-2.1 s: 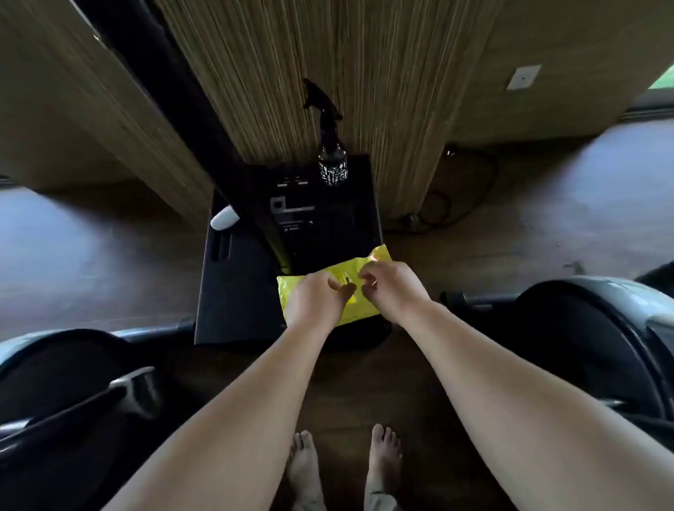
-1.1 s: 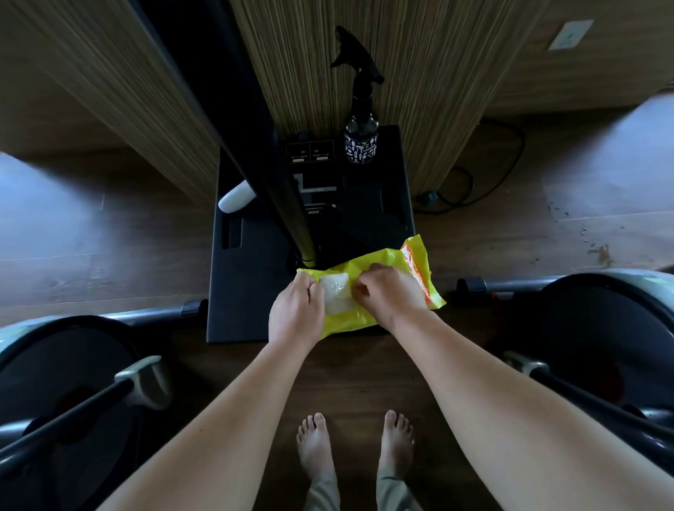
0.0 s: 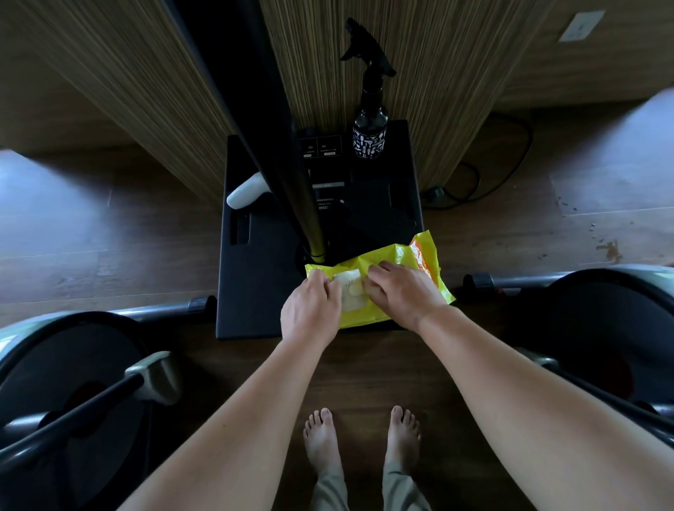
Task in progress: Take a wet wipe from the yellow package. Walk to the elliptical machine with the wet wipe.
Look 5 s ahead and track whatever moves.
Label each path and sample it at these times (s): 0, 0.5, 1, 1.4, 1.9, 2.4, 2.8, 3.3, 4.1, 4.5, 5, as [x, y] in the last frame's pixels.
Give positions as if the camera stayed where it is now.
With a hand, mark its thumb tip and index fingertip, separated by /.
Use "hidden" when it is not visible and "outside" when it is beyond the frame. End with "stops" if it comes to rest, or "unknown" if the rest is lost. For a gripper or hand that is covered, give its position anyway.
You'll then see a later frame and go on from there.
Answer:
white wet wipe: hidden [390, 275] [405, 263] [411, 265] [429, 260] [450, 310] [411, 473] hidden hidden hidden hidden
left hand: [327, 280]/[326, 296] [338, 280]/[334, 297] [386, 281]/[381, 275] [383, 304]/[404, 272] [399, 283]/[395, 269] [426, 300]/[437, 306] [409, 460]/[415, 445] unknown
right hand: [369, 278]/[377, 285] [401, 270]/[410, 269] [419, 262]/[417, 261] [422, 261]/[422, 266] [433, 252]/[439, 268] [459, 310]/[443, 301] [474, 473]/[460, 347] unknown

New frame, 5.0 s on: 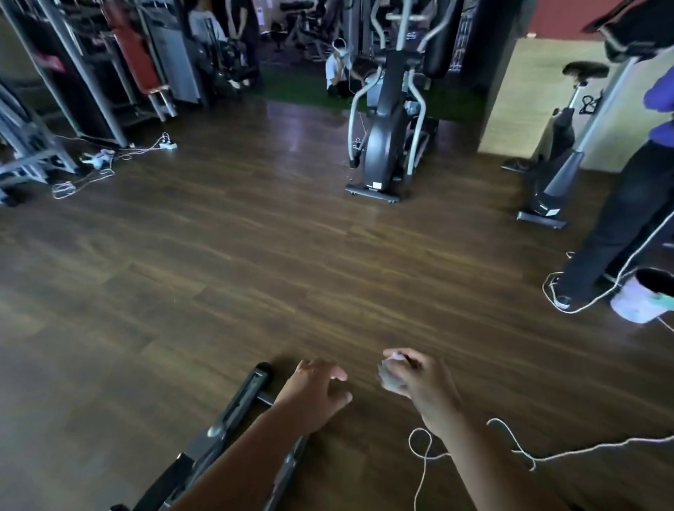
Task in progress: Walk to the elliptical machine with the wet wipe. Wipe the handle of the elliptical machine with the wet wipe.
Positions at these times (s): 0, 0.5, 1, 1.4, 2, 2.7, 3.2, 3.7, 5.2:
white wet wipe: [393, 374] [351, 255] [265, 194] [162, 187] [0, 244] outside hidden hidden hidden
left hand: [350, 392]/[344, 374] [321, 273]/[319, 267] [258, 217]/[253, 213] [162, 217]/[154, 217] [19, 260]/[1, 271] outside unknown
right hand: [386, 366]/[386, 370] [350, 252]/[344, 250] [261, 192]/[258, 194] [162, 187]/[160, 185] outside outside unknown

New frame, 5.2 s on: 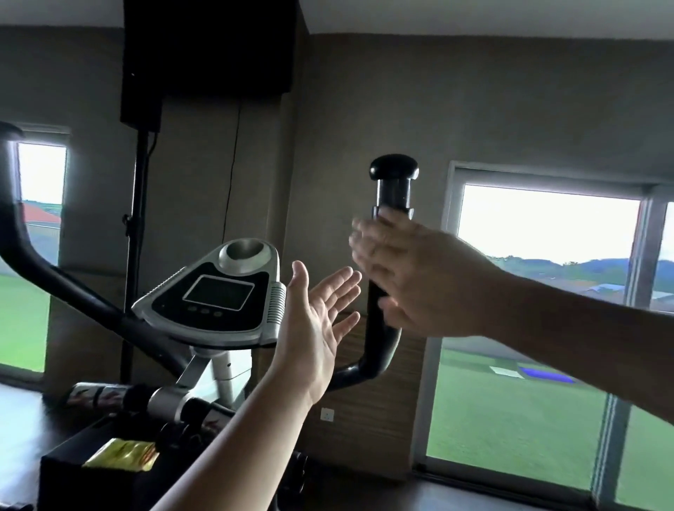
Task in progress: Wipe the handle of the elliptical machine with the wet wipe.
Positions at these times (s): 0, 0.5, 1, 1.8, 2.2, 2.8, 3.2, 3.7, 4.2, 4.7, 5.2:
white wet wipe: hidden hidden hidden [382, 256] [419, 240] [427, 282] [405, 282] [413, 233] [429, 312] [425, 335] [414, 333]
left hand: [301, 264]/[356, 268] [297, 270]/[350, 273] [303, 265]/[355, 270] [346, 265]/[380, 262] [392, 293]/[374, 239] [396, 312]/[399, 247] [397, 311]/[401, 246] [396, 315]/[401, 252] [392, 315]/[395, 258] [393, 335]/[399, 274] [397, 339]/[407, 288]

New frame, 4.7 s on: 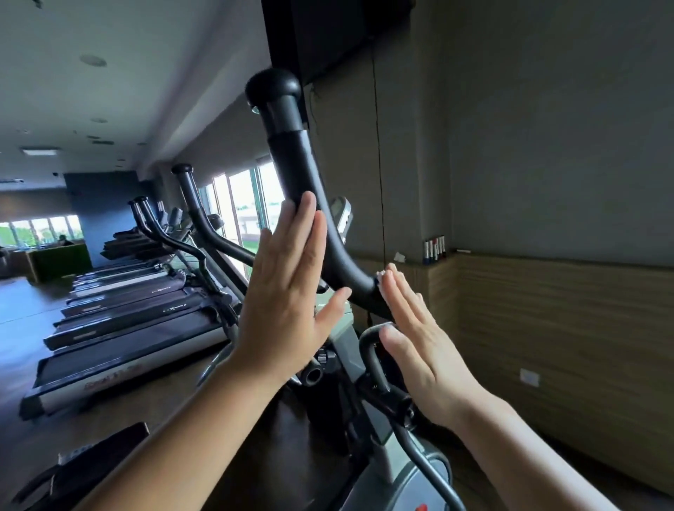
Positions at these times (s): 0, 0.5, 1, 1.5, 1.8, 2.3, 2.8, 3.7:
white wet wipe: [381, 280] [375, 279] [417, 286] [416, 287] [392, 278] [398, 273] [349, 256] [393, 288]
left hand: [342, 280]/[313, 211] [357, 285]/[335, 225] [367, 286]/[350, 229] [371, 287]/[345, 231] [369, 286]/[344, 229] [369, 289]/[344, 226] [370, 292]/[344, 233] [371, 290]/[345, 236]
right hand: [388, 322]/[385, 268] [382, 327]/[382, 278] [436, 315]/[408, 277] [435, 275]/[392, 296] [412, 246]/[367, 279] [399, 221]/[367, 291] [373, 201]/[323, 251] [414, 329]/[394, 276]

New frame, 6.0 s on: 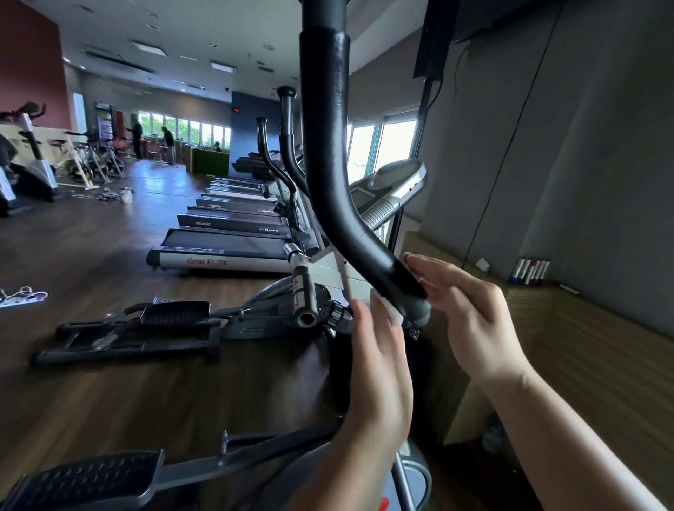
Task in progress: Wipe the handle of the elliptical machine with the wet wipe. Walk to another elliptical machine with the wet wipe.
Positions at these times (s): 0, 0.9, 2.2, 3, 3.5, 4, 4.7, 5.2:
white wet wipe: hidden [322, 236] [304, 145] [205, 326] outside outside outside outside
right hand: [436, 294]/[408, 261] [418, 275]/[388, 237] [381, 248]/[368, 206] [202, 323]/[193, 297] outside outside outside outside

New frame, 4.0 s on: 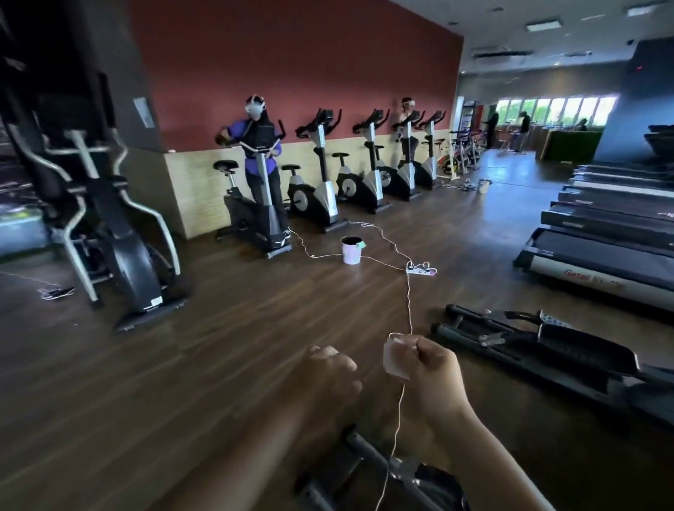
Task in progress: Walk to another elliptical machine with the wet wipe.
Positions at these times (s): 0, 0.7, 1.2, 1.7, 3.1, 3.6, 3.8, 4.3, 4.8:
white wet wipe: [397, 357] [296, 255] [324, 225] [379, 208] [552, 216] [605, 228] [656, 238] outside outside
left hand: [365, 379]/[357, 370] [275, 262]/[276, 265] [307, 231]/[308, 230] [367, 213]/[371, 212] [536, 223]/[547, 225] [593, 233]/[608, 236] [643, 246]/[661, 251] outside outside
right hand: [397, 347]/[393, 363] [299, 254]/[292, 250] [326, 222]/[322, 219] [380, 206]/[379, 203] [558, 213]/[558, 212] [610, 228]/[609, 225] [662, 239]/[658, 235] outside outside

